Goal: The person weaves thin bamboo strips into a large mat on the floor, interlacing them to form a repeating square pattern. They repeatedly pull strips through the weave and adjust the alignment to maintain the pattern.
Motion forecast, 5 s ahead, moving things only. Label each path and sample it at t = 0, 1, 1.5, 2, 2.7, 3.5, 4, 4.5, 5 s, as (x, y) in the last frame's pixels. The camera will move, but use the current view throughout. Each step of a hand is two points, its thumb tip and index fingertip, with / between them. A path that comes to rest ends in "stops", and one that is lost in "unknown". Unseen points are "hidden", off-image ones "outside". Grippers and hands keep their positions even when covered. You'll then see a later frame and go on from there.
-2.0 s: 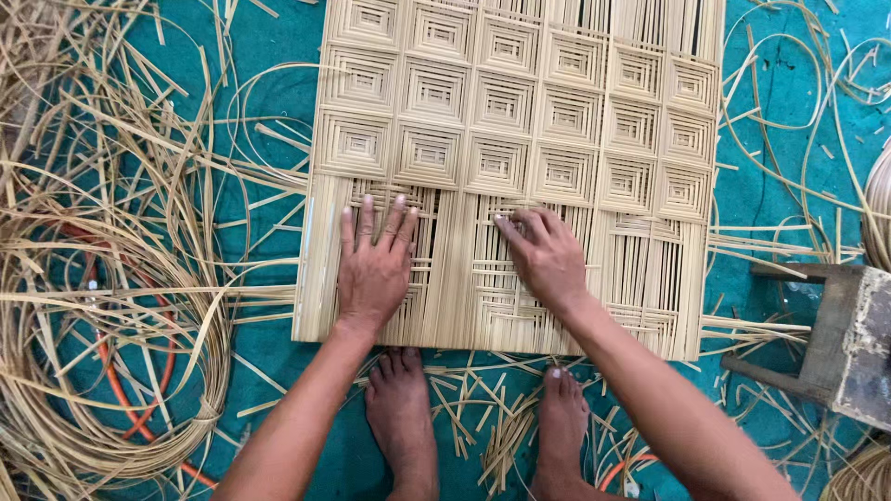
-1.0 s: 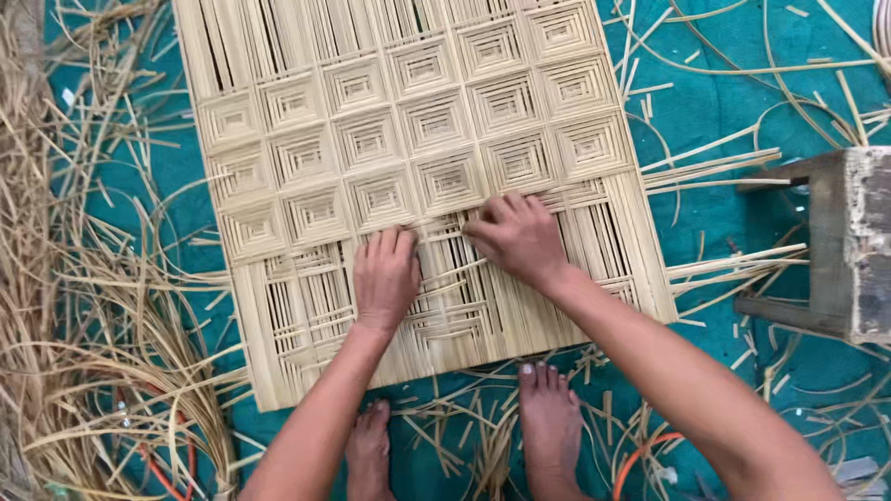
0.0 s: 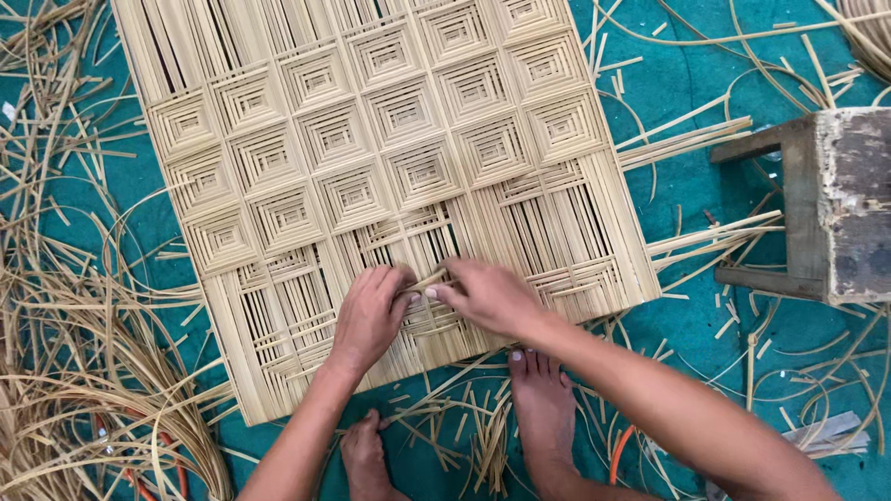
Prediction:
thin bamboo strip: (426, 281) (411, 273) (398, 267) (416, 274) (446, 259) (455, 250) (461, 246) stops
left hand: (418, 299)/(413, 283) (395, 275)/(401, 276) (393, 276)/(400, 271) (412, 288)/(422, 276) (444, 269)/(448, 273) (466, 264)/(470, 263) (470, 263)/(469, 241) (464, 261)/(466, 236) (474, 256)/(477, 227)
right hand: (437, 293)/(438, 284) (441, 256)/(434, 254) (412, 270)/(423, 272) (435, 267)/(427, 266) (479, 268)/(469, 262) (514, 260)/(499, 259) (519, 243)/(516, 233) (522, 238)/(511, 223) (514, 241)/(510, 237)

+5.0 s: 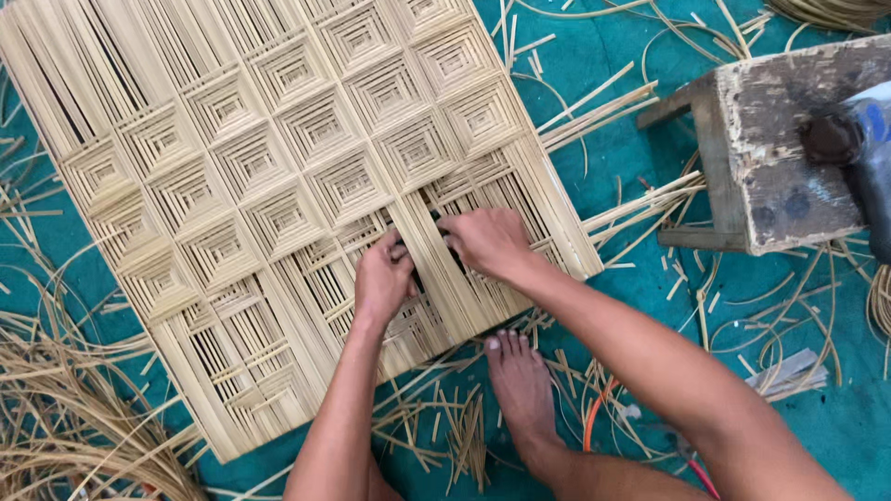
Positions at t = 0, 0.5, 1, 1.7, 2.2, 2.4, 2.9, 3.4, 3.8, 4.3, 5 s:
thin bamboo strip: (406, 248) (413, 240) (487, 223) (481, 217) (530, 213) (522, 201) (519, 203) (515, 203) (524, 195) stops
left hand: (412, 260)/(413, 230) (412, 256)/(413, 231) (484, 235)/(485, 231) (479, 220)/(479, 221) (528, 222)/(531, 215) (522, 210)/(522, 214) (517, 210)/(512, 220) (517, 206)/(519, 198) (536, 197)/(535, 196) (534, 195)/(529, 203) (524, 192)/(525, 199)
right hand: (449, 239)/(447, 235) (448, 234)/(444, 234) (506, 217)/(494, 210) (486, 214)/(492, 212) (546, 197)/(543, 188) (551, 216)/(553, 203) (551, 219)/(542, 217) (550, 219)/(539, 213) (571, 205)/(568, 188) (563, 205)/(563, 193) (557, 204)/(564, 195)

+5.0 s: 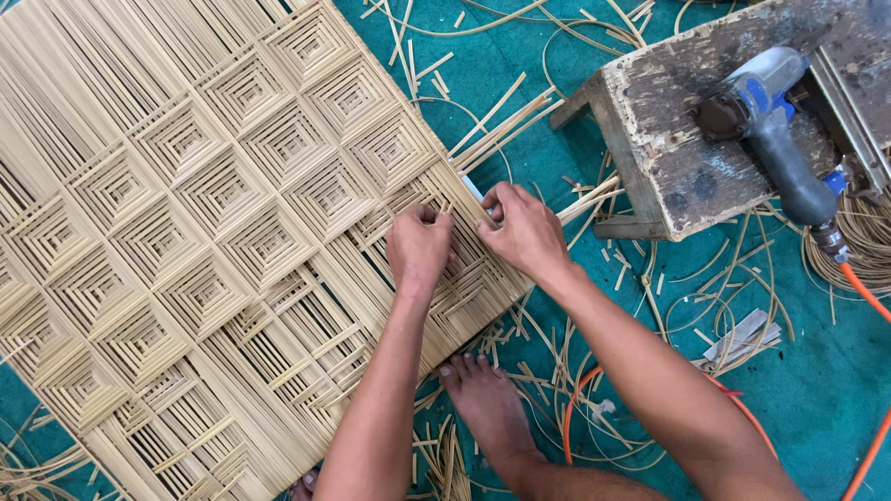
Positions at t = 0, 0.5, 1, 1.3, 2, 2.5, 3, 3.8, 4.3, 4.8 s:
thin bamboo strip: (447, 212) (445, 212) (454, 215) (457, 217) (464, 214) (491, 196) (385, 294) (199, 410) stops
left hand: (445, 218)/(449, 224) (446, 224)/(450, 227) (459, 214)/(460, 219) (458, 218)/(457, 215) (457, 218)/(459, 212) (438, 215)/(434, 198) (225, 483)/(221, 441) (302, 422)/(266, 397) (221, 476)/(186, 453) (243, 449)/(199, 424)
right hand: (481, 223)/(487, 212) (482, 223)/(488, 211) (484, 221)/(488, 211) (487, 220)/(489, 209) (498, 204)/(492, 193) (516, 188)/(516, 184) (467, 242)/(451, 221) (468, 283)/(447, 272) (465, 291)/(444, 273) (386, 323)/(370, 287)

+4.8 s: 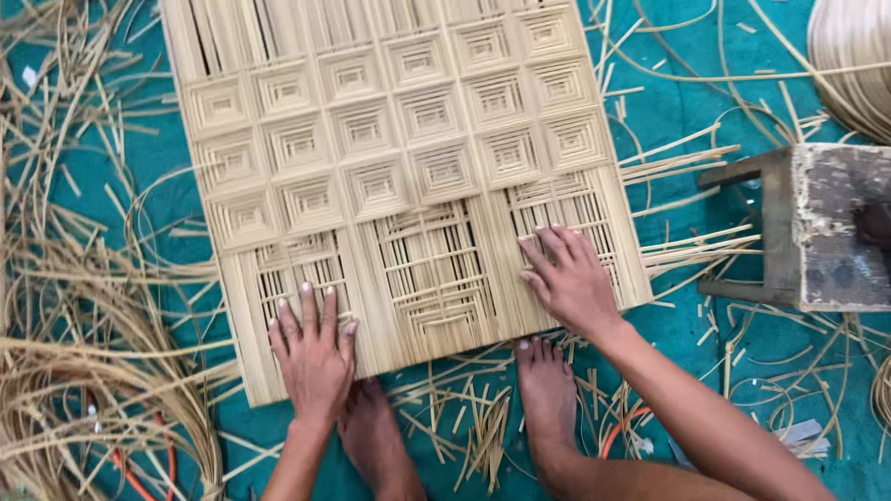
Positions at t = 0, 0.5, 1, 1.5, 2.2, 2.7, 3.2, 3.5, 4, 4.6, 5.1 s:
coiled bundle of bamboo strips: (104, 397) (104, 397) (104, 397) (104, 397) (104, 397) (104, 397) outside (34, 499) (92, 488) (96, 464) (96, 464)
long thin bamboo strip: hidden hidden hidden hidden hidden hidden hidden hidden (243, 353) (301, 264) (457, 238)
left hand: (354, 326)/(332, 289) (335, 307)/(312, 270) (338, 303)/(312, 267) (304, 309)/(272, 280) (350, 337)/(330, 303) (223, 452)/(169, 465) outside (203, 438)/(208, 435) (228, 427)/(238, 435) (353, 387)/(348, 356) (242, 404)/(254, 424)
right hand: (521, 275)/(521, 240) (569, 247)/(583, 211) (573, 246)/(580, 208) (536, 290)/(532, 254) (454, 313)/(444, 283) (507, 329)/(472, 300) (328, 345)/(301, 328) (229, 405)/(218, 391) (237, 383)/(241, 376) (308, 289)/(306, 299) (643, 96)/(635, 115)

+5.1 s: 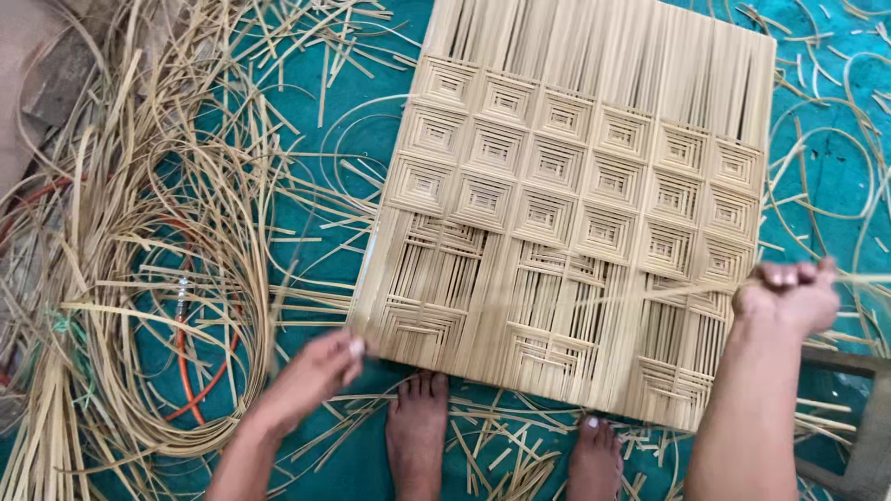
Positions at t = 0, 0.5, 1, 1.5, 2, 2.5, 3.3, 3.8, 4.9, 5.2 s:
long thin bamboo strip: (626, 296) (353, 264) (449, 310) (428, 341) (429, 338) (419, 337) (379, 315) (384, 288) (346, 265) (350, 259)
left hand: (363, 342)/(365, 365) (322, 237)/(341, 230) (404, 321)/(414, 314) (427, 348)/(431, 335) (402, 343)/(426, 334) (403, 345)/(411, 343) (375, 319)/(385, 320) (379, 295)/(387, 293) (343, 274)/(349, 275) (345, 269)/(355, 268)
right hand: (827, 259)/(817, 271) (410, 321)/(398, 318) (493, 308)/(488, 306) (437, 351)/(433, 345) (453, 330)/(449, 309) (437, 328)/(431, 321) (414, 265)/(404, 261) (424, 261)/(401, 255) (398, 258)/(395, 252) (396, 257)/(400, 257)

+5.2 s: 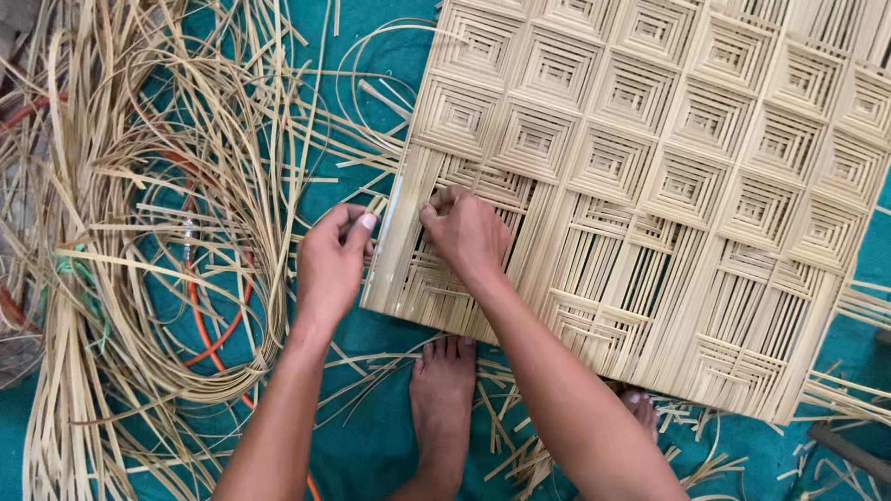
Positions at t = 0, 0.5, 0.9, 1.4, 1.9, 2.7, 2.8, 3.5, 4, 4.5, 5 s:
long thin bamboo strip: (373, 207) (394, 192) (402, 201) (436, 254) (377, 282) (421, 323) (428, 314) (363, 228) (370, 195) (367, 252) (362, 245)
left hand: (367, 220)/(378, 218) (420, 209)/(395, 192) (414, 205)/(394, 193) (428, 258)/(442, 263) (240, 284)/(225, 278) (408, 332)/(411, 279) (430, 317)/(443, 288) (376, 231)/(372, 226) (383, 194)/(382, 185) (385, 252)/(377, 234) (372, 243)/(375, 211)
right hand: (428, 208)/(431, 207) (437, 205)/(435, 196) (428, 201)/(446, 203) (447, 243)/(438, 233) (521, 274)/(518, 275) (439, 320)/(440, 316) (440, 299)/(437, 300) (440, 245)/(444, 243) (450, 206)/(454, 188) (435, 253)/(436, 245) (455, 265)/(442, 249)

